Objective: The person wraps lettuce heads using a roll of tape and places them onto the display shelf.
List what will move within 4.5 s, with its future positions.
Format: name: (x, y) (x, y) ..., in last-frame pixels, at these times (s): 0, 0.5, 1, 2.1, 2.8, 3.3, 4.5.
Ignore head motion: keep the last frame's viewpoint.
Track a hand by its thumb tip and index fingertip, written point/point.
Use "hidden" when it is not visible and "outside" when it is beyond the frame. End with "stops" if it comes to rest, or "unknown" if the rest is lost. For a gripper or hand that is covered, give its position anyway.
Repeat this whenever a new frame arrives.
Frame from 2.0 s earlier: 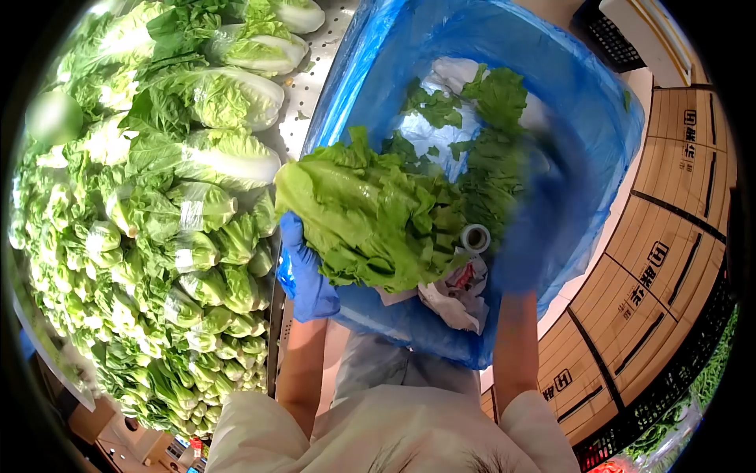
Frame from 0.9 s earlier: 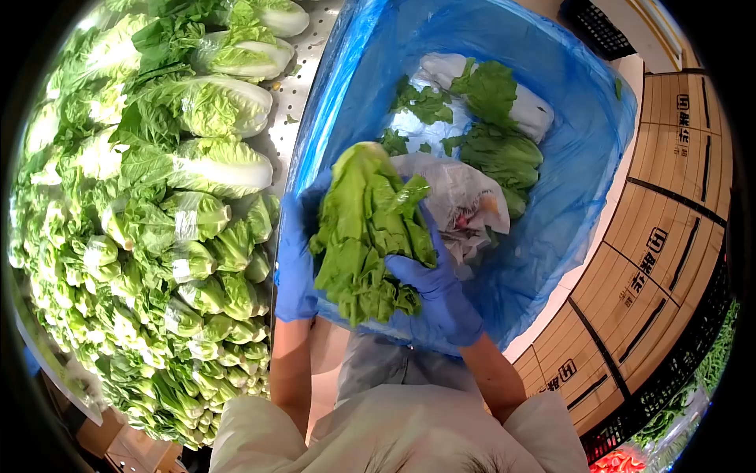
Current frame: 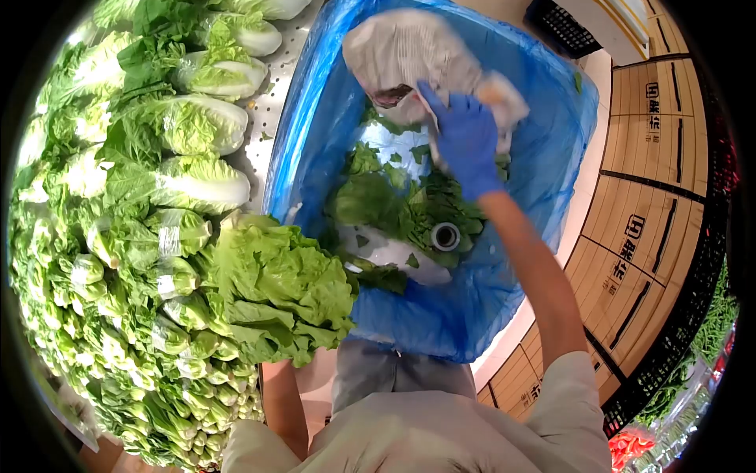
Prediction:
large green lettuce head: (283, 287) (303, 283) (322, 316) (268, 454) (260, 439) (272, 422) (232, 376)
roll of clear tape: (445, 236) (442, 236) (428, 234) outside (174, 443) (174, 443) outside
crumpled newspaper sheet: (423, 73) (400, 127) stops
left hand: (262, 291)/(271, 252) (273, 297)/(280, 256) (293, 334)/(295, 272) outside/(243, 391) (247, 465)/(227, 381) (257, 448)/(232, 367) (221, 403)/(206, 332)
right hand: (445, 120)/(426, 84) (443, 231)/(444, 223) (429, 258)/(429, 239) (215, 377)/(215, 351) (223, 377)/(211, 347) (237, 364)/(224, 352) (302, 464)/(298, 391)

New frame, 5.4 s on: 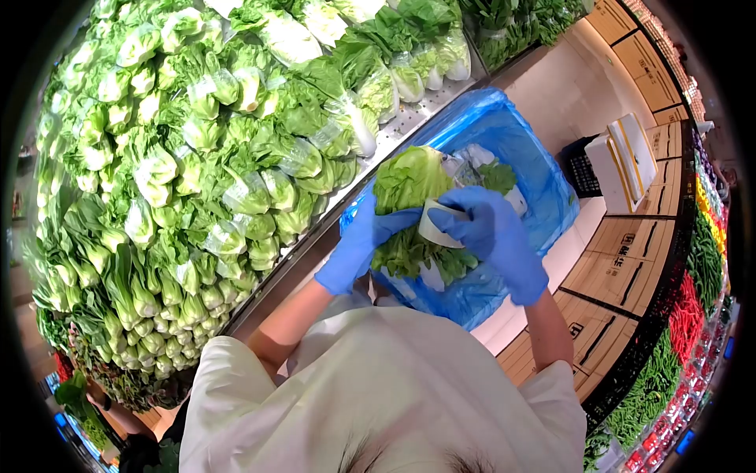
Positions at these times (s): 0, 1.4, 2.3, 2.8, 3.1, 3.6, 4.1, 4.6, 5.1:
large green lettuce head: (411, 207) (422, 271) (392, 229) (416, 266) (415, 267) (391, 233) (416, 282) (402, 260) (392, 234)
roll of clear tape: (443, 223) hidden (444, 238) (434, 216) (429, 204) (442, 263) (437, 225) (417, 218) (469, 249)
left hand: (418, 217)/(412, 181) (414, 266)/(429, 238) (396, 213)/(408, 208) (415, 269)/(430, 231) (415, 267)/(429, 233) (395, 225)/(407, 203) (418, 277)/(430, 250) (403, 244)/(415, 232) (369, 224)/(393, 210)
right hand: (432, 214)/(447, 214) (459, 233)/(439, 229) (446, 252)/(430, 239) (446, 263)/(438, 234) (443, 221)/(419, 203) (448, 293)/(429, 262) (452, 244)/(434, 231) (429, 237)/(411, 210) (470, 262)/(467, 232)

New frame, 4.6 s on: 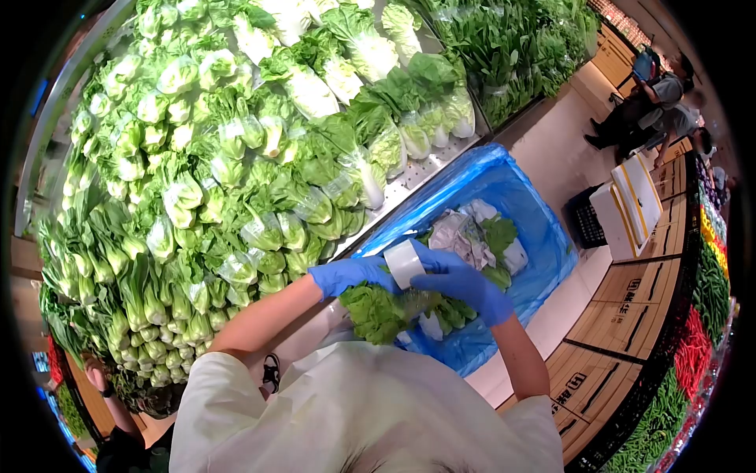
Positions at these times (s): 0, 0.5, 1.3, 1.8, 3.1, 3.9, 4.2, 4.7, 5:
large green lettuce head: (393, 302) (384, 277) (394, 282) (397, 288) (369, 260) (119, 167) (126, 157) (184, 165) (184, 162)
roll of clear tape: (405, 264) (447, 291) (444, 273) (452, 275) (491, 226) (363, 189) (356, 188) (359, 191) (374, 200)
left hand: (394, 287)/(408, 278) (364, 266)/(387, 256) (371, 260)/(394, 266) (368, 263)/(396, 255) (326, 238)/(363, 229) (109, 200)/(109, 204) (132, 181)/(108, 167) (184, 179)/(193, 154) (173, 166)/(177, 139)
right hand: (414, 280)/(402, 257) (446, 302)/(447, 276) (429, 276)/(440, 266) (444, 278)/(455, 259) (489, 195)/(469, 204) (376, 169)/(347, 185) (366, 168)/(344, 185) (369, 170)/(347, 186) (385, 181)/(365, 190)

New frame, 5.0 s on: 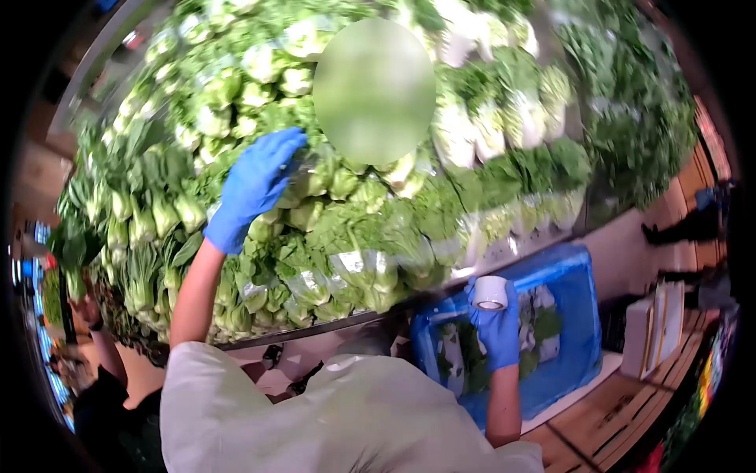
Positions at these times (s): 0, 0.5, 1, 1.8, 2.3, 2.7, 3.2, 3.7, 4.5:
roll of clear tape: (490, 293) (492, 397) (488, 412) (490, 407) (492, 391) (483, 391) (470, 364) (469, 372) (475, 386)
crumpled newspaper sheet: (526, 330) (526, 330) (516, 318) (519, 299) (531, 311) stops
green lettuce head: hidden (466, 328) (466, 328) (466, 328) (466, 328) (466, 328) (466, 328) (482, 340) (496, 335)
left hand: (286, 166)/(304, 135) (507, 353)/(520, 349) (506, 343)/(516, 345) (510, 299)/(515, 295) (464, 328)/(469, 301) (457, 332)/(467, 302) (461, 329)/(472, 303) (489, 350)/(495, 323) (509, 334)/(506, 312)
right hand: (510, 283)/(483, 276) (502, 396)/(493, 388) (492, 411)/(489, 408) (496, 407)/(492, 403) (498, 390)/(493, 388) (488, 391)/(484, 388) (465, 362)/(476, 359) (468, 366)/(474, 365) (474, 382)/(479, 380)

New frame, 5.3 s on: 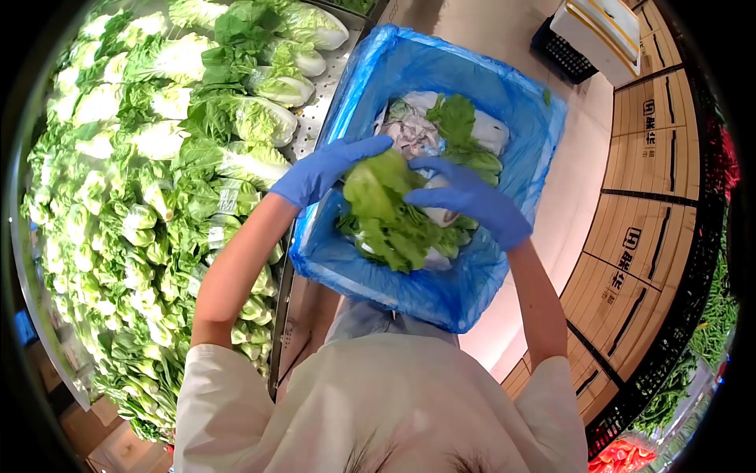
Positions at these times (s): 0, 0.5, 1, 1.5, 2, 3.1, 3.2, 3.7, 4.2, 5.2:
roll of clear tape: (441, 201) (460, 236) (454, 215) (462, 246) (470, 198) (306, 191) (312, 190) (353, 217) (340, 193) (311, 264)
green lettuce head: (387, 207) (410, 224) (395, 211) (397, 226) (342, 275) (335, 287) (339, 286) (359, 291) (352, 275) (327, 246)
left hand: (387, 143)/(389, 155) (388, 207)/(393, 171) (391, 202)/(383, 161) (348, 219)/(325, 129) (333, 278)/(345, 211) (312, 333)/(324, 213) (314, 332)/(335, 217) (339, 318)/(352, 223) (334, 297)/(347, 219) (310, 250)/(303, 194)
right hand: (419, 194)/(418, 162) (447, 215)/(416, 200) (443, 208)/(433, 174) (448, 234)/(430, 202) (483, 196)/(468, 172) (325, 199)/(304, 166) (322, 202)/(305, 174) (342, 177)/(346, 175) (374, 209)/(361, 192) (286, 259)/(320, 250)

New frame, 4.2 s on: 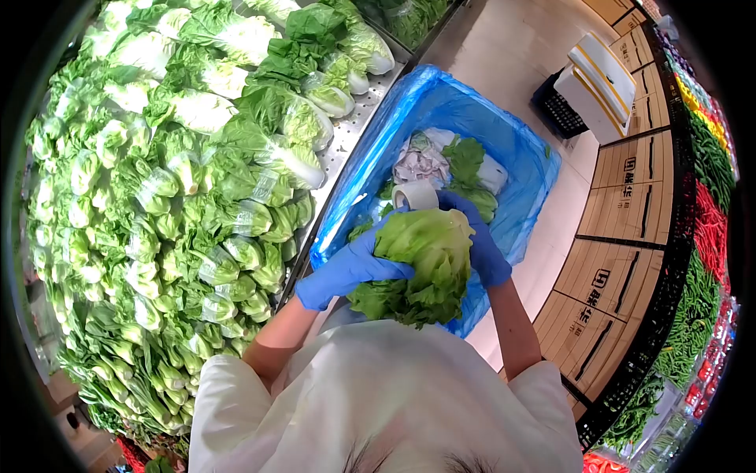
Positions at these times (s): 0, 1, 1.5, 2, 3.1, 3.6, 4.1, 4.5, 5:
roll of clear tape: (415, 197) (412, 243) (426, 232) (478, 240) (411, 230) (385, 208) (424, 285) (411, 258) (396, 228)
green lettuce head: (416, 264) (389, 240) (388, 237) (382, 246) (393, 286) (381, 277) (360, 265) (385, 307) (383, 304)
left hand: (412, 276)/(421, 218) (391, 237)/(379, 193) (379, 221)/(378, 195) (345, 206)/(391, 200) (407, 284)/(398, 243) (397, 252)/(406, 230) (360, 237)/(370, 235) (385, 285)/(398, 261) (398, 300)/(390, 268)
right hand: (442, 214)/(429, 200) (398, 234)/(414, 234) (403, 232)/(430, 227) (465, 247)/(467, 241) (440, 233)/(413, 232) (412, 203)/(388, 205) (426, 306)/(415, 280) (429, 288)/(419, 259) (411, 225)/(385, 230)

